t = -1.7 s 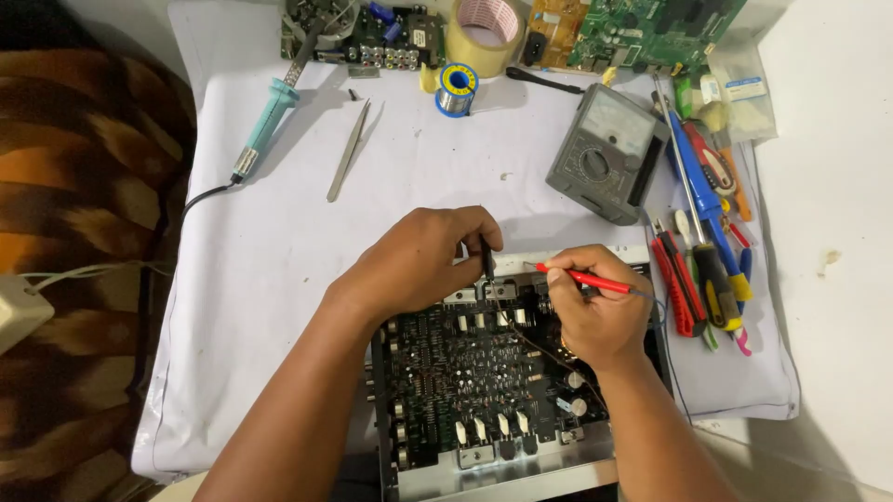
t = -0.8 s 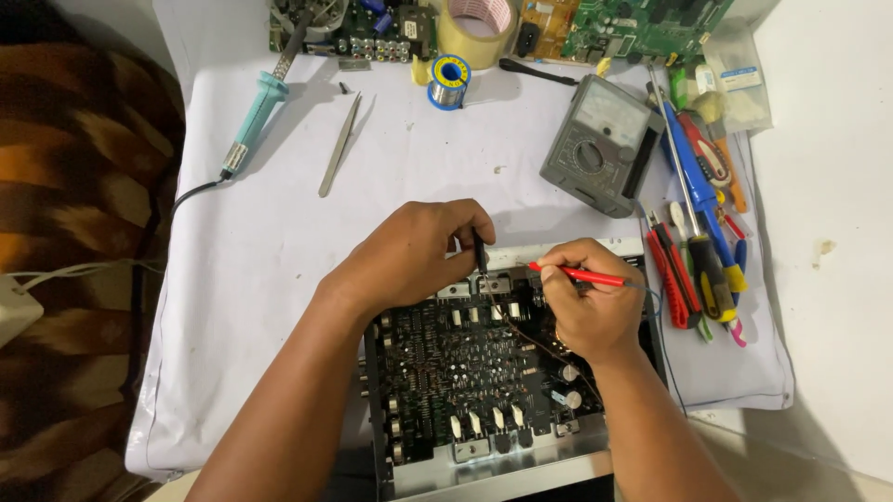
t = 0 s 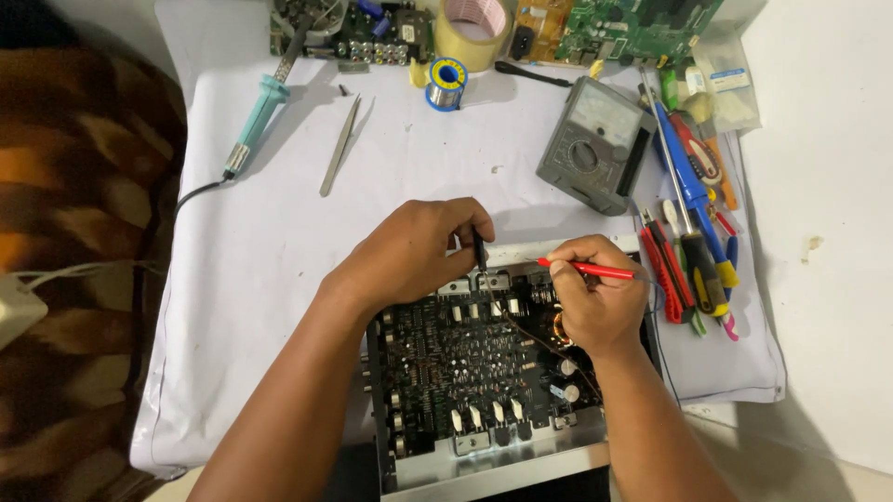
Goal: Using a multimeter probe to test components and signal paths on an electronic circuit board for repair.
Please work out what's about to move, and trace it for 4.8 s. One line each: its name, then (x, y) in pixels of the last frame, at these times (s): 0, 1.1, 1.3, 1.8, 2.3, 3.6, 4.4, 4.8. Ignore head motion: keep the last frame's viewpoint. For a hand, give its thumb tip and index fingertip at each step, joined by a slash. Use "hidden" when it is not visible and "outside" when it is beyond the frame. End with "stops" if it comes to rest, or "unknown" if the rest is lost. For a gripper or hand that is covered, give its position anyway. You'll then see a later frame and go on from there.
red multimeter probe: (589, 269) (586, 268) (586, 267) (572, 265) (570, 265) (590, 264) (651, 279) (668, 449)
black multimeter probe: (480, 252) (479, 250) (480, 252) (479, 252) (480, 252) (480, 251) (475, 249) (393, 290)
left hand: (468, 251)/(482, 238) (468, 250)/(483, 238) (467, 253)/(482, 238) (467, 252)/(482, 239) (468, 251)/(482, 238) (467, 252)/(484, 239) (474, 266)/(478, 237) (432, 303)/(407, 290)
right hand: (558, 260)/(553, 259) (556, 262)/(550, 263) (558, 260)/(552, 259) (536, 252)/(536, 252) (534, 252)/(533, 250) (561, 256)/(555, 255) (614, 260)/(603, 252) (648, 431)/(639, 404)

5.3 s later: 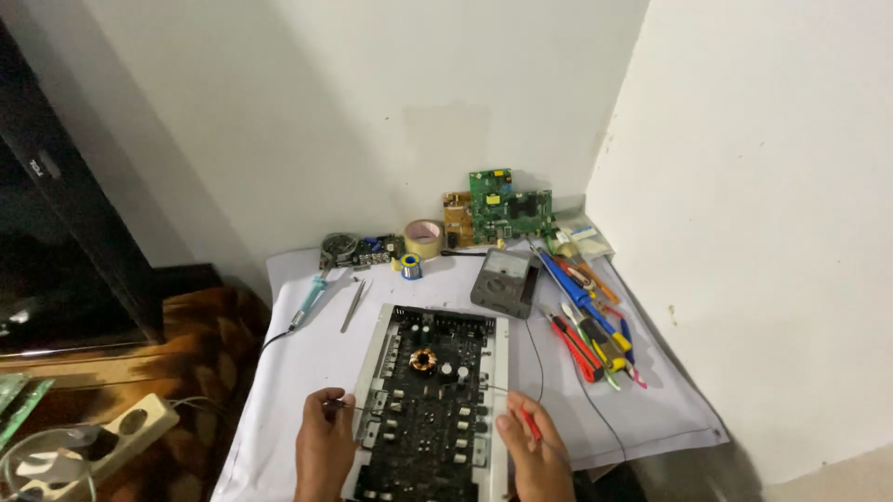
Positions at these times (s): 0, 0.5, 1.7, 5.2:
open amplifier chassis with black circuit board: (431, 414) (435, 400) (438, 391) (438, 391)
red multimeter probe: (530, 423) (526, 392) (483, 417) (481, 426)
black multimeter probe: (335, 404) (351, 374) (405, 414) hidden
left hand: (345, 392)/(341, 398) (358, 368)/(371, 359) (424, 415)/(425, 402) (431, 423)/(433, 413)
right hand: (502, 409)/(512, 395) (497, 383)/(495, 359) (466, 406)/(463, 403) (465, 422)/(462, 420)

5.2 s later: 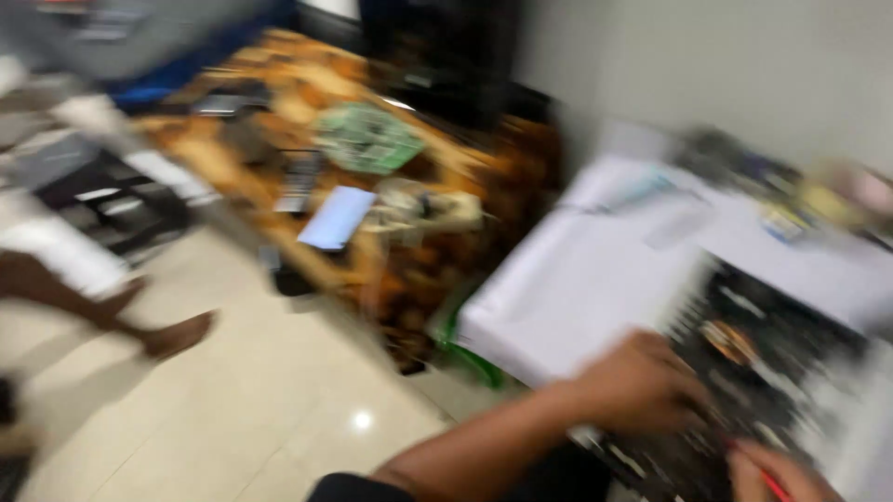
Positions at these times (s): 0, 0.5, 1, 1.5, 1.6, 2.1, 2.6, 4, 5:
red multimeter probe: (770, 482) (765, 482) (774, 496) (771, 489) (770, 488) (767, 481) (787, 483) (787, 475) (788, 472)
black multimeter probe: hidden (679, 407) hidden hidden hidden (687, 408) (685, 395) (689, 388) (688, 397)
left hand: (706, 425)/(713, 416) (698, 426)/(710, 416) (709, 430)/(724, 432) (703, 421)/(721, 407) (699, 423)/(709, 411) (699, 425)/(712, 413) (701, 409)/(711, 398) (705, 401)/(711, 390) (707, 411)/(716, 400)
right hand: (747, 459)/(744, 451) (749, 470)/(750, 460) (754, 483)/(752, 467) (692, 413)/(686, 392) (727, 452)/(723, 427) (748, 465)/(748, 455) (771, 471)/(770, 460) (775, 466)/(773, 446) (784, 470)/(773, 451)

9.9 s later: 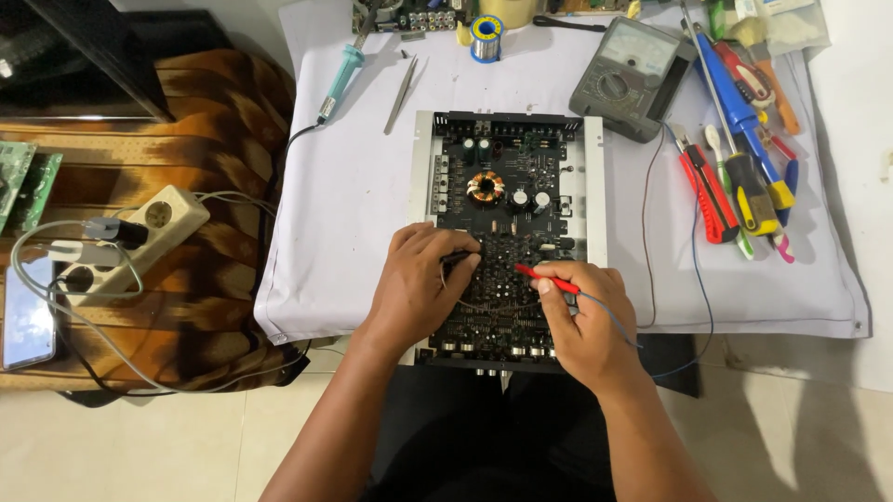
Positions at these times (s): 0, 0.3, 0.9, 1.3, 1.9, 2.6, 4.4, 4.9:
red multimeter probe: (548, 279) (541, 279) (536, 278) (528, 277) (522, 281) (528, 280) (578, 270) (581, 280)
right hand: (546, 281)/(535, 273) (537, 281)/(526, 269) (532, 285)/(522, 270) (526, 283)/(518, 268) (527, 292)/(512, 271) (524, 289)/(508, 262) (565, 271)/(567, 264) (554, 270)/(557, 261)

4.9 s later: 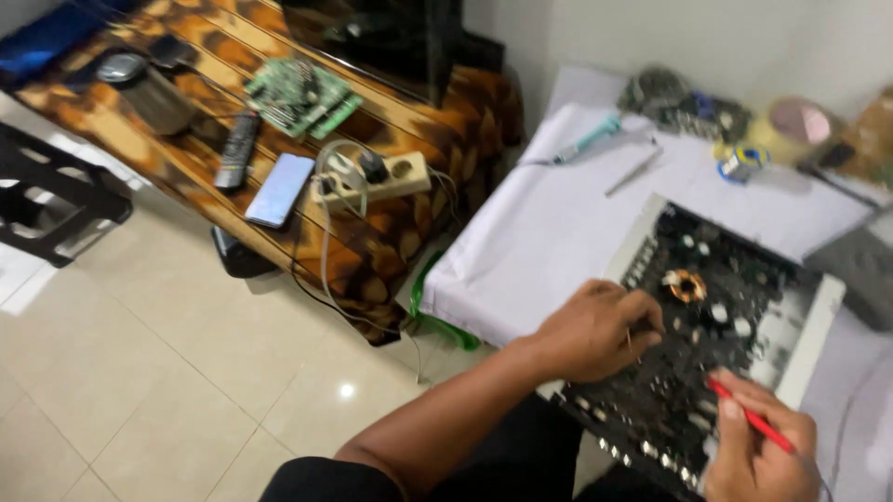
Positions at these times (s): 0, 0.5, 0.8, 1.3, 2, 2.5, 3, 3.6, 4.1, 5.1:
red multimeter probe: (754, 418) (741, 414) (731, 405) (705, 402) (699, 398) (703, 399) (726, 403) (736, 397) (714, 388) (700, 390)
left hand: (654, 337)/(655, 323) (659, 354)/(662, 337) (658, 352)/(664, 343) (649, 349)/(652, 344) (650, 352)/(653, 346) (649, 354)/(649, 348) (652, 346)/(655, 339) stops
right hand: (728, 393)/(731, 387) (719, 392)/(729, 395) (721, 395)/(717, 386) (702, 399)/(696, 389) (693, 399)/(690, 384) (698, 400)/(694, 384) (719, 400)/(717, 383) (729, 396)/(728, 378) (714, 395)/(707, 377) (696, 396)/(690, 377)

